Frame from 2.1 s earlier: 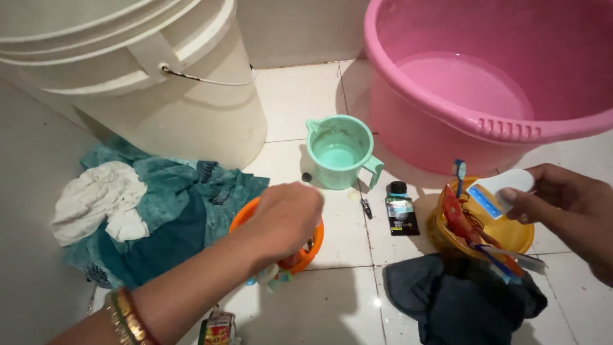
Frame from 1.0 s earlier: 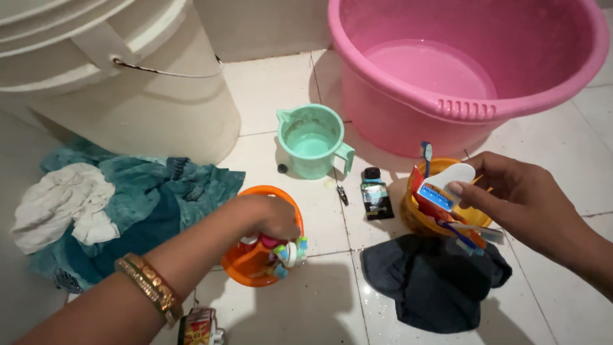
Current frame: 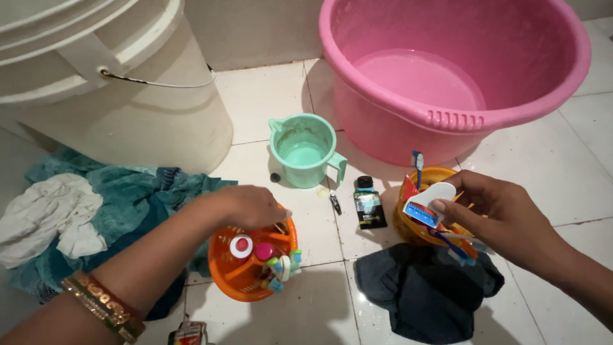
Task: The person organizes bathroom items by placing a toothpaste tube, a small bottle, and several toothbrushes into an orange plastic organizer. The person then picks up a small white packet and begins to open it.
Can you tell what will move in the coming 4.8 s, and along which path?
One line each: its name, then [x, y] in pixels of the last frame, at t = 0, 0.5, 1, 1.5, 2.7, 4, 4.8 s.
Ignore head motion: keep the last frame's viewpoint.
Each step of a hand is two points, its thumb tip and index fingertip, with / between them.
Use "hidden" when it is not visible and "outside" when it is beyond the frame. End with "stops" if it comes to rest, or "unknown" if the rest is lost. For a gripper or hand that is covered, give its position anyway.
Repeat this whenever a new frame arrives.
white razor with blue head: [428, 204] [429, 205] [426, 205] [424, 206] [432, 206] [407, 190] [421, 202]
left hand: [287, 215]/[268, 223] [269, 215]/[264, 219] [263, 225]/[275, 218] [256, 208]/[264, 200] [266, 212]/[271, 208] [399, 182]/[392, 178] [413, 195]/[405, 189]
right hand: [433, 206]/[436, 202] [433, 209]/[439, 202] [429, 207]/[440, 208] [428, 207]/[438, 205] [437, 206]/[442, 203] [433, 220]/[423, 215] [414, 229]/[414, 230]

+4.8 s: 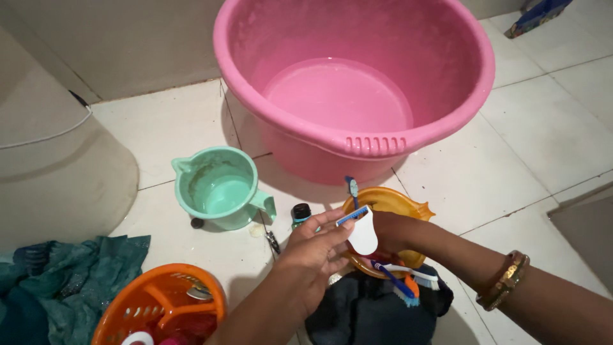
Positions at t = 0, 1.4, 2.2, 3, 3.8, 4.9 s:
white razor with blue head: [360, 230] [374, 275] [372, 292] [377, 242] [374, 257] [360, 254]
translucent blue razor cap: hidden hidden hidden [401, 221] [409, 237] [398, 237]
left hand: [350, 225]/[343, 216] [365, 273]/[355, 251] [362, 287]/[355, 264] [390, 235]/[390, 224] [399, 248]/[398, 243] [358, 249]/[361, 207]
right hand: [361, 251]/[361, 251] [365, 251]/[364, 246] [393, 239]/[387, 241] [449, 253]/[399, 225] [422, 243]/[401, 221] [396, 231]/[376, 198]

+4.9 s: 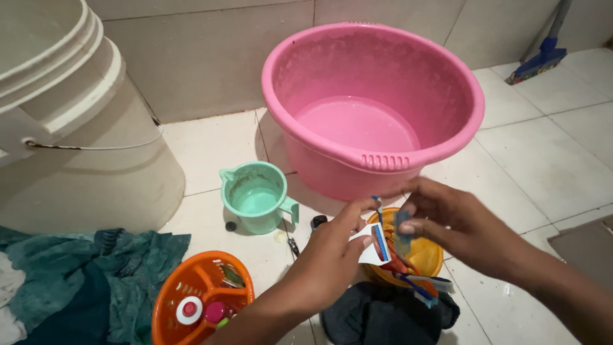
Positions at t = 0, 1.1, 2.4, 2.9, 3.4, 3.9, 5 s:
white razor with blue head: [372, 244] [377, 246] [367, 241] [365, 242] [360, 246] [366, 239] [356, 228]
translucent blue razor cap: [403, 233] [388, 241] [374, 229] [372, 237] [374, 241] [375, 234] [380, 229]
left hand: [370, 239]/[374, 208] [375, 239]/[377, 223] [368, 238]/[368, 223] [367, 243]/[363, 236] [370, 242]/[365, 242] [364, 239]/[363, 233] [368, 229]/[356, 214]
right hand: [401, 228]/[386, 202] [386, 234]/[385, 222] [381, 243]/[374, 226] [384, 245]/[379, 235] [380, 254]/[378, 248] [382, 245]/[373, 224] [389, 230]/[377, 219]

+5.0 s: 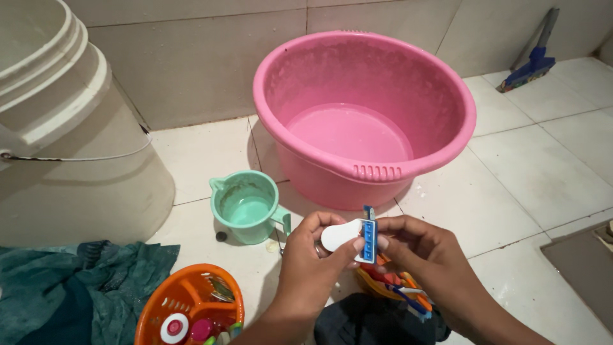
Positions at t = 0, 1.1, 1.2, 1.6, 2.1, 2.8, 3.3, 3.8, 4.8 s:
white razor with blue head: [350, 239] [354, 246] [356, 247] [355, 245] [354, 246] [366, 245] [361, 239] [364, 246] [375, 234]
left hand: [361, 240]/[349, 225] [362, 243]/[347, 238] [363, 250]/[347, 248] [358, 246]/[344, 244] [362, 245]/[346, 244] [368, 249]/[358, 238] [366, 248]/[363, 238] [358, 254]/[362, 244] [358, 246]/[361, 239]
right hand: [383, 241]/[371, 230] [376, 250]/[381, 238] [374, 251]/[377, 231] [377, 254]/[375, 230] [376, 248]/[370, 242] [375, 255]/[374, 236] [374, 257]/[371, 232] [374, 251]/[367, 244] [374, 244]/[371, 242]

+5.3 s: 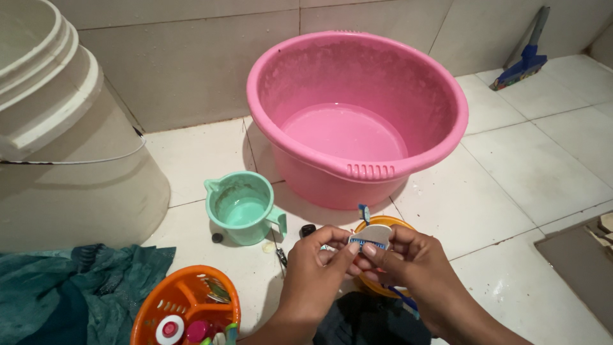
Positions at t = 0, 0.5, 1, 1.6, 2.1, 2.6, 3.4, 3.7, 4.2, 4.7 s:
white razor with blue head: [371, 237] [371, 232] [378, 227] [378, 232] [385, 245] [375, 269] [379, 259] [379, 258] [381, 247] [384, 248]
translucent blue razor cap: [368, 245] [365, 246] [368, 239] [365, 241] [369, 237] [374, 248] [370, 250] [365, 250] [359, 234] [366, 238]
left hand: [356, 247]/[357, 244] [357, 251]/[355, 231] [355, 244]/[362, 232] [357, 246]/[364, 239] [360, 247]/[362, 237] [354, 252]/[362, 251] [357, 248]/[366, 249] [352, 259]/[363, 246] [350, 244]/[353, 229] [356, 247]/[365, 229]
right hand: [367, 248]/[360, 247] [379, 239]/[381, 233] [384, 231]/[382, 229] [379, 240]/[380, 235] [369, 252]/[371, 226] [370, 258]/[367, 251] [368, 256]/[380, 225] [366, 257]/[382, 228] [370, 247]/[383, 226] [374, 245]/[385, 231]

